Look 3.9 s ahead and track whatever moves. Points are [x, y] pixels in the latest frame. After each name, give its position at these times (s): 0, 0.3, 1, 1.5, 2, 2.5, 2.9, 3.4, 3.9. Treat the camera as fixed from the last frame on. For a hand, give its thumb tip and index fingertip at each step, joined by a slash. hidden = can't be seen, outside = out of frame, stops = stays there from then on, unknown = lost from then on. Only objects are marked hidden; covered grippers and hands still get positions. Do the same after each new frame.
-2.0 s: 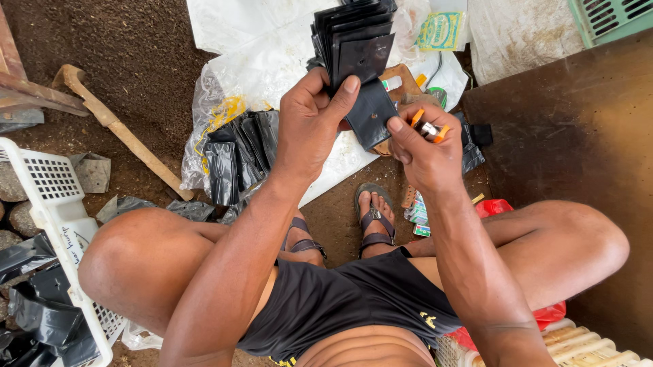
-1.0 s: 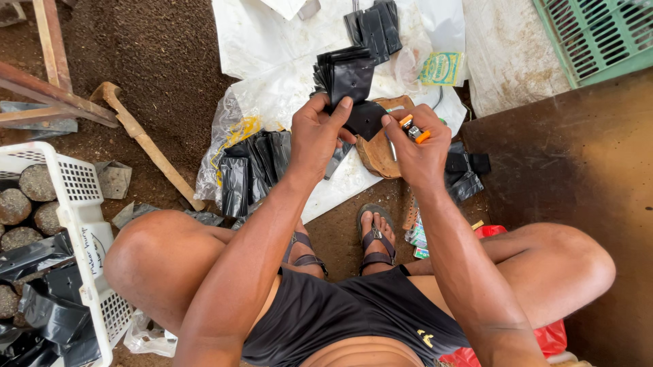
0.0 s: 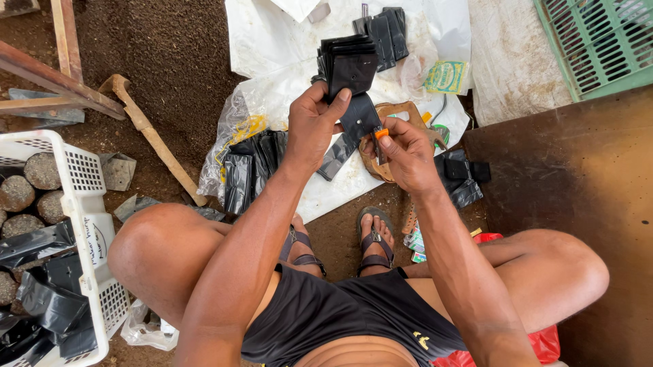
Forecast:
stack of black plastic bags: [352, 79] [356, 81] [368, 85] [377, 80] [375, 85] [375, 94] [374, 93] [355, 77] [365, 79]
small orange-tipped stapler: [382, 143] [383, 141] [407, 133] [419, 124] [428, 127] [413, 135] [420, 137] [381, 143] [379, 144]
left hand: [347, 93]/[347, 100] [352, 95]/[352, 102] [363, 99]/[363, 105] [367, 90]/[371, 98] [368, 97]/[373, 102] [369, 103]/[370, 106] [368, 100]/[366, 108] [349, 77]/[350, 81] [359, 85]/[362, 85]
right hand: [383, 140]/[375, 124] [383, 138]/[376, 124] [379, 130]/[384, 130] [395, 114]/[397, 121] [394, 122]/[406, 110] [396, 126]/[408, 113] [396, 133]/[399, 134] [381, 140]/[374, 124] [379, 141]/[373, 123]

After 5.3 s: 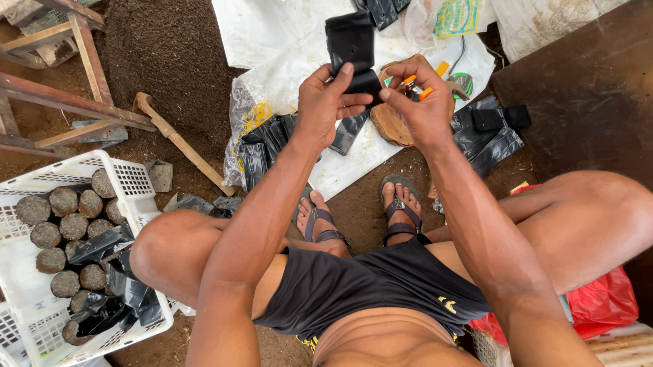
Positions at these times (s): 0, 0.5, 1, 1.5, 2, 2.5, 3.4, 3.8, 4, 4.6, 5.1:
stack of black plastic bags: [352, 53] [354, 57] [333, 44] [342, 48] [346, 50] [351, 56] [350, 58] [342, 56] [345, 57] [349, 57] [345, 53]
small orange-tipped stapler: [415, 91] [408, 93] [379, 111] [375, 107] [377, 105] [383, 102] [390, 106] [386, 93] [388, 95] [390, 96] [387, 104]
left hand: [348, 69]/[355, 69] [351, 72]/[353, 76] [329, 59]/[335, 56] [338, 62]/[343, 63] [341, 67]/[346, 66] [345, 72]/[351, 72] [346, 75]/[353, 74] [341, 73]/[347, 76] [344, 73]/[349, 78] [345, 76]/[352, 78] [340, 71]/[347, 68]
right hand: [383, 93]/[389, 75] [383, 84]/[389, 91] [382, 100]/[368, 84] [375, 102]/[367, 88] [377, 98]/[370, 89] [382, 93]/[376, 90] [411, 77]/[384, 91] [377, 100]/[381, 92] [378, 101]/[388, 95] [377, 98]/[388, 88] [370, 100]/[390, 99]

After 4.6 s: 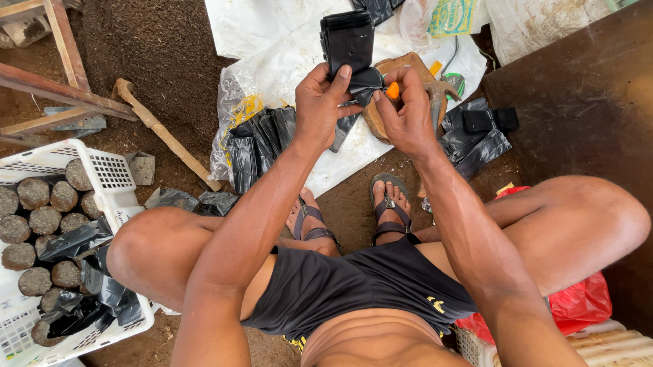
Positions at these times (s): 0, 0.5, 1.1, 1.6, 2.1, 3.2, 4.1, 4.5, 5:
stack of black plastic bags: [350, 51] [346, 46] [327, 36] [337, 35] [351, 36] [356, 44] [354, 43] [339, 40] [331, 44]
small orange-tipped stapler: [391, 93] [387, 100] [383, 100] [383, 99] [382, 103] [379, 102] [381, 98] [386, 98] [395, 93]
left hand: [346, 70]/[352, 73] [341, 65]/[348, 62] [321, 52]/[329, 49] [330, 52]/[336, 52] [342, 57]/[345, 59] [348, 63]/[350, 65] [346, 64]/[350, 62] [332, 54]/[339, 55] [323, 53]/[333, 54]
right hand: [378, 94]/[388, 84] [371, 96]/[391, 96] [382, 114]/[382, 96] [386, 100]/[373, 83] [387, 103]/[376, 87] [384, 102]/[379, 85] [390, 107]/[381, 83] [390, 104]/[383, 84] [397, 96]/[386, 88]

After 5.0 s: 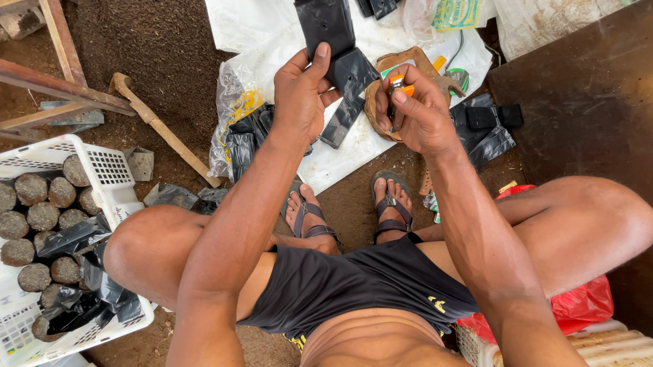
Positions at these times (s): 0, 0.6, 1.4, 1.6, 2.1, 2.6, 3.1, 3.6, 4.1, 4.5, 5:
stack of black plastic bags: [332, 39] [327, 39] [325, 37] [320, 34] [307, 24] [296, 11] [278, 3] [279, 5] outside outside [324, 10]
small orange-tipped stapler: [399, 94] [407, 103] [394, 92] [386, 105] [385, 99] [385, 99] [385, 99] [385, 99] [385, 99] [385, 99] hidden
small green-tipped stapler: hidden hidden hidden hidden hidden [339, 95] [346, 87] [352, 79] [349, 91] [361, 99] [404, 91]
left hand: [323, 48]/[334, 49] [319, 48]/[331, 48] [315, 47]/[326, 44] [312, 44]/[324, 43] [298, 31]/[311, 31] [290, 17]/[302, 21] [275, 16]/[288, 19] [278, 20]/[290, 24] [275, 13]/[290, 13] [290, 21]/[303, 19] [318, 30]/[330, 31]
right hand: [399, 93]/[388, 84] [438, 67]/[382, 84] [382, 98]/[387, 86] [385, 115]/[395, 103] [382, 108]/[396, 92] [338, 99]/[339, 91] [327, 93]/[318, 82] [340, 84]/[352, 80] [334, 99]/[337, 92] [349, 117]/[357, 99] [392, 107]/[403, 74]

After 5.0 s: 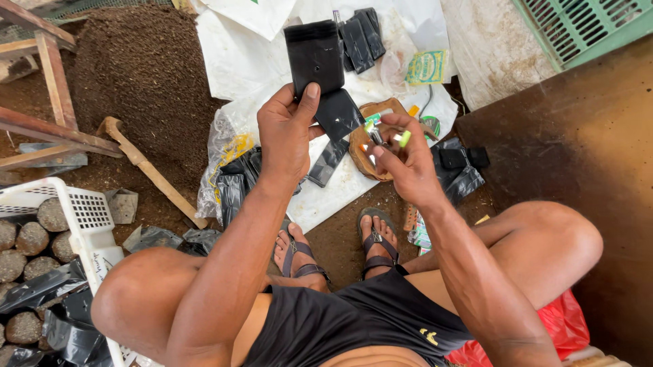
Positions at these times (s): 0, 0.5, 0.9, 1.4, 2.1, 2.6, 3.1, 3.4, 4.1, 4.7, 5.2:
stack of black plastic bags: [318, 71] [333, 90] [342, 95] [344, 98] [346, 98] [350, 99] [354, 102] [361, 107] [372, 118] [352, 115] [350, 117]
small green-tipped stapler: [388, 138] [390, 151] [384, 152] [385, 157] [380, 159] [381, 161] [381, 161] [384, 162] [430, 150] [410, 155] [412, 149]
left hand: [313, 87]/[323, 87] [329, 102]/[335, 105] [338, 110]/[341, 114] [337, 111]/[344, 110] [336, 112]/[343, 107] [340, 114]/[347, 109] [344, 116]/[350, 111] [349, 121]/[355, 119] [359, 152]/[368, 133] [346, 124]/[354, 132] [347, 127]/[351, 131]
right hand: [378, 152]/[386, 123] [380, 156]/[390, 148] [373, 153]/[386, 143] [371, 156]/[383, 143] [383, 173]/[377, 137] [384, 173]/[375, 141] [383, 173]/[377, 148] [382, 165]/[381, 153] [401, 142]/[398, 132] [382, 150]/[385, 155] [388, 141]/[384, 149]

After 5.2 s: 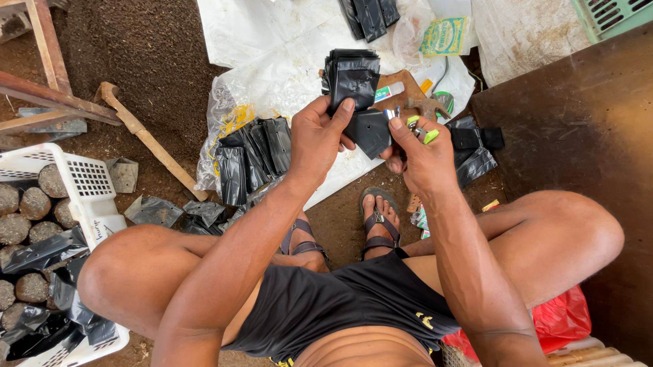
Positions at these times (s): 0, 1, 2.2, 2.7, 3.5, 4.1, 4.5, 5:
stack of black plastic bags: [355, 94] [334, 68] [351, 80] [355, 83] [358, 88] [349, 85] [337, 68] [352, 74]
small green-tipped stapler: [420, 131] [375, 145] [406, 147] [413, 137] [413, 141] [414, 136] [389, 143] [379, 145]
left hand: [351, 104]/[355, 108] [327, 79]/[337, 81] [343, 93]/[351, 91] [347, 99]/[357, 101] [351, 99]/[354, 114] [341, 95]/[348, 99] [331, 83]/[337, 84] [344, 95]/[348, 99]
right hand: [394, 122]/[390, 130] [372, 156]/[368, 132] [374, 144]/[378, 141] [375, 134]/[386, 121] [403, 120]/[402, 121] [383, 138]/[395, 122] [389, 143]/[377, 109] [378, 152]/[376, 126]

